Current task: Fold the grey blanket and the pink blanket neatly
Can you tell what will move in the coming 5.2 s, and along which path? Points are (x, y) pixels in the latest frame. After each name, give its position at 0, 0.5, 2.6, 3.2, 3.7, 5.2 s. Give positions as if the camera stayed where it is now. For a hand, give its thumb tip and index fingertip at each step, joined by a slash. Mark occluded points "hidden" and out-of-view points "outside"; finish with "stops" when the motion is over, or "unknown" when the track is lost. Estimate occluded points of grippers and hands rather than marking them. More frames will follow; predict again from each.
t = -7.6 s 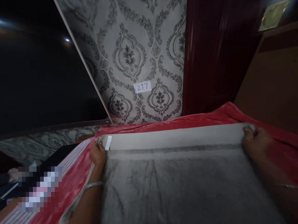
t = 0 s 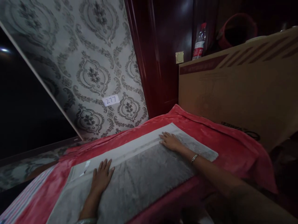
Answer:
grey blanket: (135, 173) (135, 173) (135, 173) (142, 179) (141, 178) (144, 179)
left hand: (111, 168)/(110, 160) (111, 169)/(110, 160) (165, 206)/(163, 182) (170, 190)/(171, 178) (168, 195)/(171, 191) (100, 223)/(100, 204)
right hand: (161, 142)/(159, 136) (171, 133)/(173, 129) (198, 145)/(200, 149) (199, 145)/(200, 148) (199, 145)/(199, 148) (201, 146)/(203, 148)

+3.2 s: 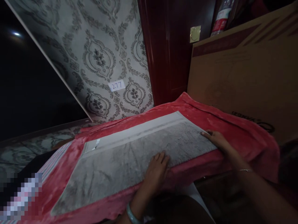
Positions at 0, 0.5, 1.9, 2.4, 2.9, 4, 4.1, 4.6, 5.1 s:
grey blanket: (141, 154) (139, 153) (148, 151) (152, 150) (149, 152) (159, 146) (158, 147) (160, 145) (162, 144)
left hand: (167, 168)/(169, 158) (164, 171)/(168, 168) (108, 184)/(107, 171) (65, 195)/(63, 195) (89, 149)/(93, 149) (142, 161)/(146, 154) (143, 163)/(148, 156) (159, 161)/(162, 156) (160, 161)/(166, 156)

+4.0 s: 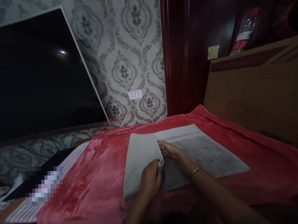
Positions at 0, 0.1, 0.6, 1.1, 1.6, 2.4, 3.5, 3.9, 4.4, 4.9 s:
left hand: (158, 170)/(162, 163) (159, 172)/(163, 166) (175, 173)/(178, 168) (176, 173)/(182, 169) (176, 180)/(180, 170) (154, 150)/(153, 143) (149, 139)/(147, 135) (148, 142)/(147, 138) (160, 149)/(159, 142) (165, 148)/(169, 145)
right hand: (155, 143)/(152, 144) (154, 143)/(151, 141) (165, 141)/(160, 132) (168, 142)/(162, 134) (167, 142)/(164, 135) (161, 162)/(157, 150) (161, 161)/(158, 150) (162, 161)/(159, 150) (232, 153)/(232, 149) (210, 143)/(205, 141)

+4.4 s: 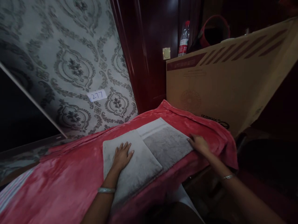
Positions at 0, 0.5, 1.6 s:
grey blanket: (148, 151) (145, 152) (128, 160)
left hand: (132, 151)/(131, 144) (136, 150)/(139, 145) (121, 143)/(119, 131)
right hand: (188, 138)/(187, 134) (172, 134)/(169, 134) (137, 175)/(127, 169)

